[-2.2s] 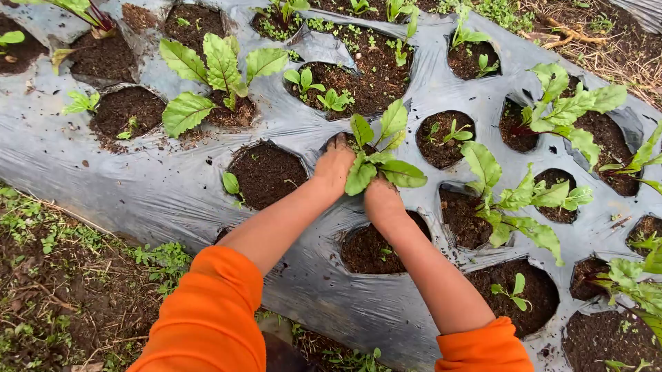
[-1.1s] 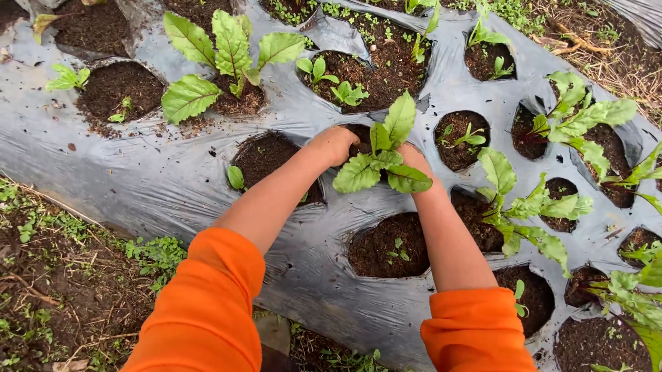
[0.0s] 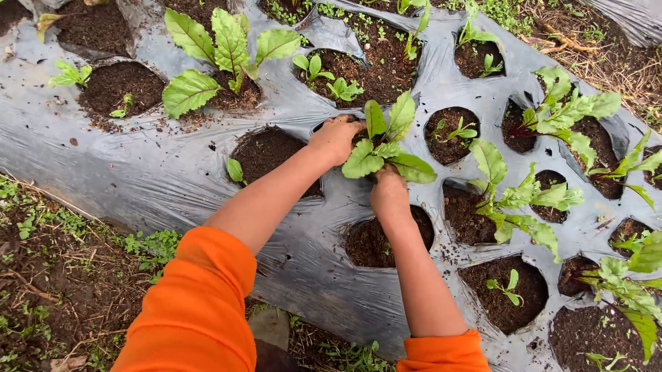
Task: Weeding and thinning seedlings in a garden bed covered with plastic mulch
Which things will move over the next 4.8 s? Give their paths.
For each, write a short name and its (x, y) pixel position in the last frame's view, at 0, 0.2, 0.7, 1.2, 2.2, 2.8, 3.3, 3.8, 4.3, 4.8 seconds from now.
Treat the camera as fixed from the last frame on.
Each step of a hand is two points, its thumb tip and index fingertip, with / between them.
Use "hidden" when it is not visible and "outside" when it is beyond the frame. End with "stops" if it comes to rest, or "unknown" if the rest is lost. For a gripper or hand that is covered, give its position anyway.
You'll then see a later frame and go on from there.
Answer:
left hand: (349, 140)/(363, 126) (354, 147)/(360, 144) (354, 146)/(357, 146) (345, 140)/(346, 142) (127, 243)/(106, 222) (301, 101)/(308, 93) (316, 91)/(310, 77) (316, 86)/(306, 76) (317, 89)/(307, 77) (315, 92)/(303, 72)
right hand: (366, 180)/(372, 175) (370, 162)/(375, 157) (369, 175)/(371, 169) (393, 157)/(399, 158) (248, 266)/(226, 258) (372, 116)/(366, 90) (366, 86)/(362, 67) (349, 77)/(337, 49) (321, 68)/(313, 48) (345, 47)/(328, 39)

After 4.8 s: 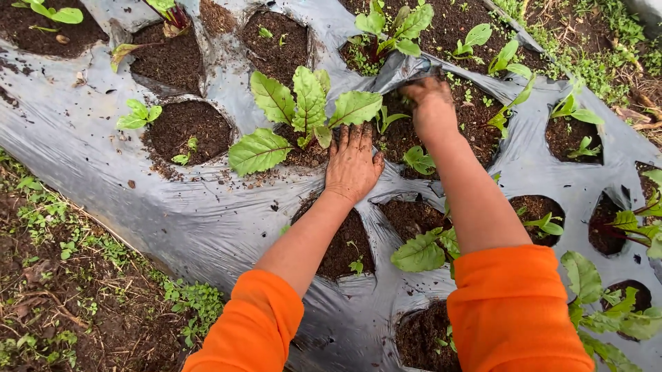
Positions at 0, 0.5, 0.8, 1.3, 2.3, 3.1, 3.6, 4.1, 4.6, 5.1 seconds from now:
clump of weeds and soil: hidden hidden hidden (442, 138) (429, 136) (432, 176) (438, 128) (456, 155) (371, 203) (197, 329)
left hand: (379, 156)/(368, 130) (379, 155)/(366, 126) (379, 157)/(371, 133) (380, 159)/(380, 136) (377, 161)/(380, 140) (379, 160)/(377, 138) (379, 164)/(378, 144) (380, 161)/(376, 136) (268, 242)/(272, 219) outside
right hand: (419, 109)/(402, 97) (397, 123)/(379, 118) (423, 118)/(409, 109) (452, 149)/(439, 139) (434, 141)/(425, 131) (429, 189)/(430, 179) (430, 133)/(434, 124) (462, 163)/(456, 151) (373, 211)/(372, 194) (190, 350)/(190, 305)

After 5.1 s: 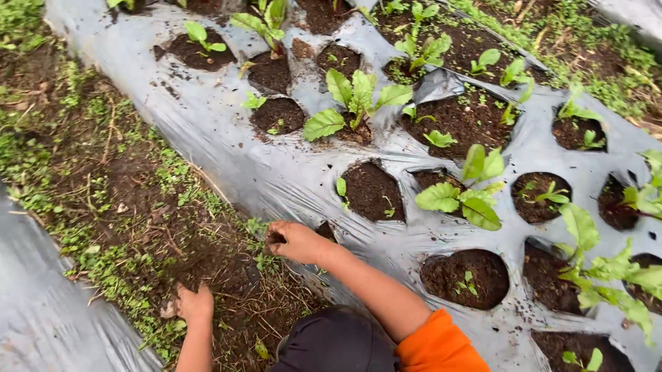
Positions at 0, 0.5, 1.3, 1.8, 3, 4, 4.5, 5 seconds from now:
left hand: (201, 283)/(176, 284) (385, 232)/(391, 218) (514, 188)/(526, 171) (508, 175)/(508, 167) (578, 191)/(566, 183) (473, 201)/(470, 197) (488, 210)/(483, 204) (487, 189)/(479, 187)
right hand: (270, 248)/(269, 225) (435, 252)/(422, 246) (502, 222)/(513, 211) (476, 220)/(498, 206) (497, 217)/(512, 208) (481, 217)/(498, 206) (505, 223)/(510, 216) (502, 227)/(507, 201)

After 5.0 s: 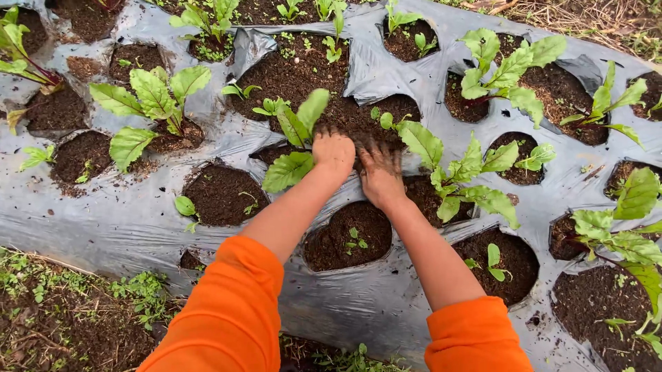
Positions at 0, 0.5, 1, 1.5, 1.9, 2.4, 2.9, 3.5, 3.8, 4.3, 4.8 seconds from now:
left hand: (348, 137)/(345, 136) (348, 163)/(350, 149) (335, 198)/(352, 188) (315, 249)/(320, 240) (324, 296)/(320, 283) (342, 282)/(351, 278) (416, 230)/(423, 221) (426, 254)/(431, 228) (419, 230)/(416, 240) (438, 265)/(437, 238) (443, 257)/(442, 233)
right hand: (367, 171)/(362, 144) (356, 179)/(361, 151) (394, 229)/(384, 207) (362, 229)/(344, 219) (425, 233)/(407, 218) (409, 299)/(398, 291) (433, 248)/(427, 235) (449, 231)/(436, 220) (451, 235)/(436, 222) unknown

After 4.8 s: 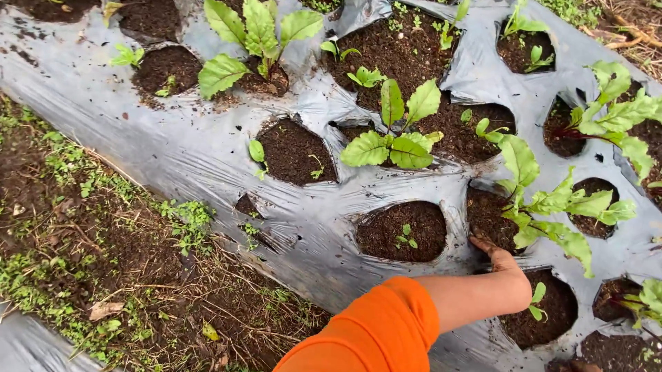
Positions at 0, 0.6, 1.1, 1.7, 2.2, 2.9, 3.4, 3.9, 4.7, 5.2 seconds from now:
left hand: (491, 277)/(494, 254) (489, 277)/(490, 260) (484, 270)/(481, 256) (473, 228)/(462, 230) (491, 329)/(488, 274) (436, 336)/(447, 283) (457, 360)/(472, 290) (450, 348)/(471, 294) outside outside
right hand: (546, 356)/(550, 364) outside (548, 367)/outside (540, 358)/outside (525, 342)/(521, 343) outside/(527, 360) outside outside outside outside

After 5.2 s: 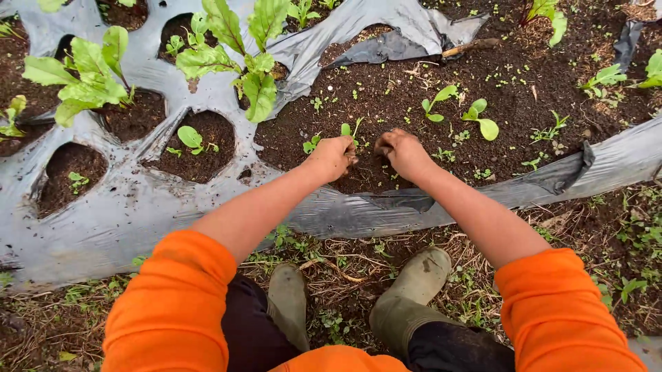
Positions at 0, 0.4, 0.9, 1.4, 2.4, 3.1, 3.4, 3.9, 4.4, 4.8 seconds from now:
left hand: (355, 158)/(354, 156) (338, 108)/(340, 103) (318, 118)/(318, 113) (324, 103)/(319, 96) (322, 101)/(324, 101) (337, 105)/(337, 97) (330, 105)/(332, 97) (320, 104)/(318, 107) (300, 102)/(298, 102) (296, 123)/(307, 115)
right hand: (386, 150)/(382, 145) (389, 141)/(383, 131) (376, 111)/(375, 104) (359, 98)/(356, 91) (362, 97)/(358, 88) (395, 89)/(395, 77) (402, 80)/(404, 71) (402, 102)/(404, 88) (426, 126)/(422, 109) (386, 129)/(384, 117)

